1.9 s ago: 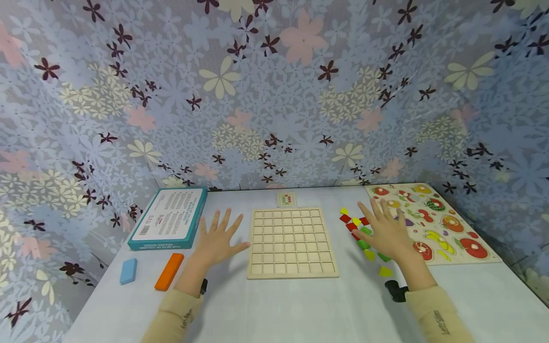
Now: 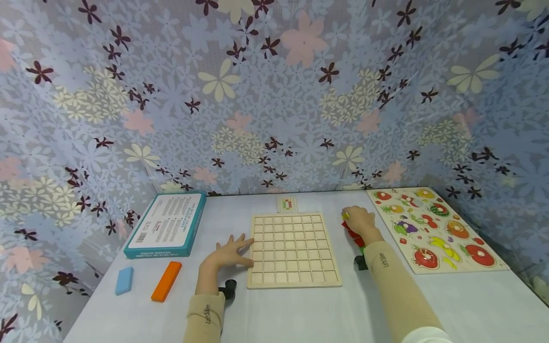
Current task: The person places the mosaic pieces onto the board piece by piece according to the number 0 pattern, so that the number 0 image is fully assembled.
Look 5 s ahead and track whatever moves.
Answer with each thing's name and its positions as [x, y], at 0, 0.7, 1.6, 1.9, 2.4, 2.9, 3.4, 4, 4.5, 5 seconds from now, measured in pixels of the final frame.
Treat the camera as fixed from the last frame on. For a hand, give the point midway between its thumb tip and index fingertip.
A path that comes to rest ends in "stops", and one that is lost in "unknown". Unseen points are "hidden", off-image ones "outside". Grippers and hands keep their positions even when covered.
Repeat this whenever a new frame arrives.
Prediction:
yellow quarter-circle mosaic piece: [345, 215] [346, 215] [344, 216] [340, 214] [329, 211] [316, 209] [302, 209] [289, 215] [282, 222] [280, 225]
right hand: [351, 214] [351, 214] [349, 214] [345, 214] [335, 210] [321, 208] [307, 208] [295, 214] [289, 219] [287, 222]

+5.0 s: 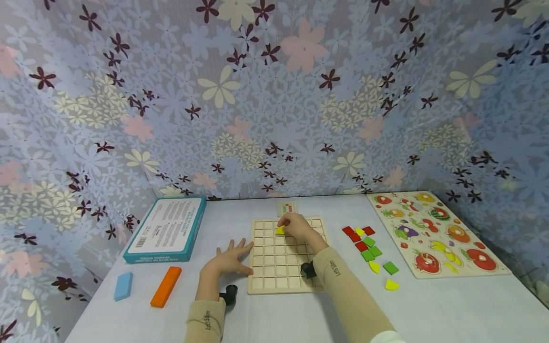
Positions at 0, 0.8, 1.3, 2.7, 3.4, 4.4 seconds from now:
right hand: [287, 227] [285, 230] [286, 230] [306, 226] [319, 225] [342, 225]

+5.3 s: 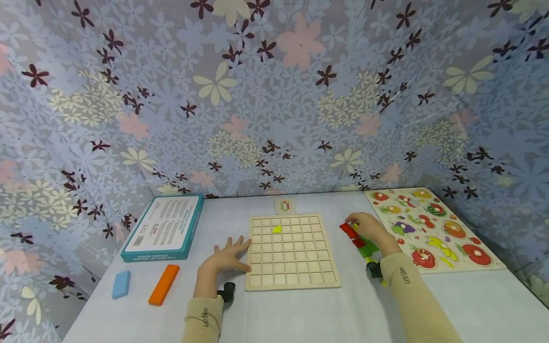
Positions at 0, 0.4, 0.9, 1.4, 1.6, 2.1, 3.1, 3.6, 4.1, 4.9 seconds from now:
yellow quarter-circle mosaic piece: [356, 229] [356, 229] [356, 229] [350, 223] [347, 223] [339, 225] [329, 222] [321, 224] [314, 224] [299, 225]
right hand: [358, 226] [361, 224] [362, 230] [356, 223] [353, 222] [346, 222] [335, 220] [328, 221] [320, 221] [306, 221]

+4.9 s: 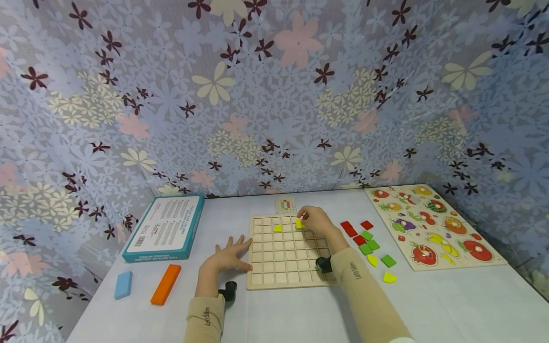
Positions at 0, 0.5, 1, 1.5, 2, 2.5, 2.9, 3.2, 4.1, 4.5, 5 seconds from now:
red square mosaic piece: [346, 225] [346, 225] [346, 225] [346, 225] [346, 225] [346, 225] [346, 225] [346, 225] [346, 225] [344, 221] [337, 217]
right hand: [306, 219] [303, 222] [303, 224] [304, 223] [315, 218] [329, 219] [337, 220] [340, 221] [347, 222] [348, 219] [342, 215]

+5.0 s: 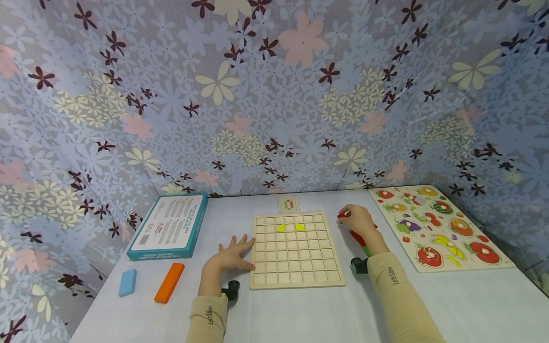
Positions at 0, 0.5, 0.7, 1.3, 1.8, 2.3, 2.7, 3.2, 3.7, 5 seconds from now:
red square mosaic piece: [341, 218] [331, 217] [327, 217] [313, 221] [304, 220] [294, 223] [291, 224] stops
right hand: [345, 216] [337, 213] [333, 213] [320, 217] [312, 217] [303, 219] [299, 221] [300, 222] [303, 222] [322, 223]

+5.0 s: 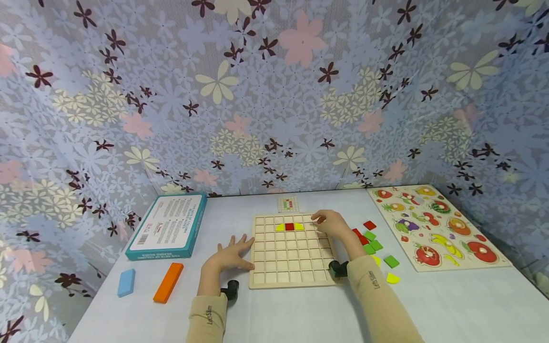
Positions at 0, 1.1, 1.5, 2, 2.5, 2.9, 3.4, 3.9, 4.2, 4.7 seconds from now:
red square mosaic piece: [356, 232] hidden hidden hidden [346, 229] [338, 224] [328, 223] [318, 224] [312, 227] [304, 232]
right hand: [322, 222] [349, 223] [353, 224] [353, 223] [349, 224] [342, 222] [333, 220] [323, 220] [318, 223] [312, 228]

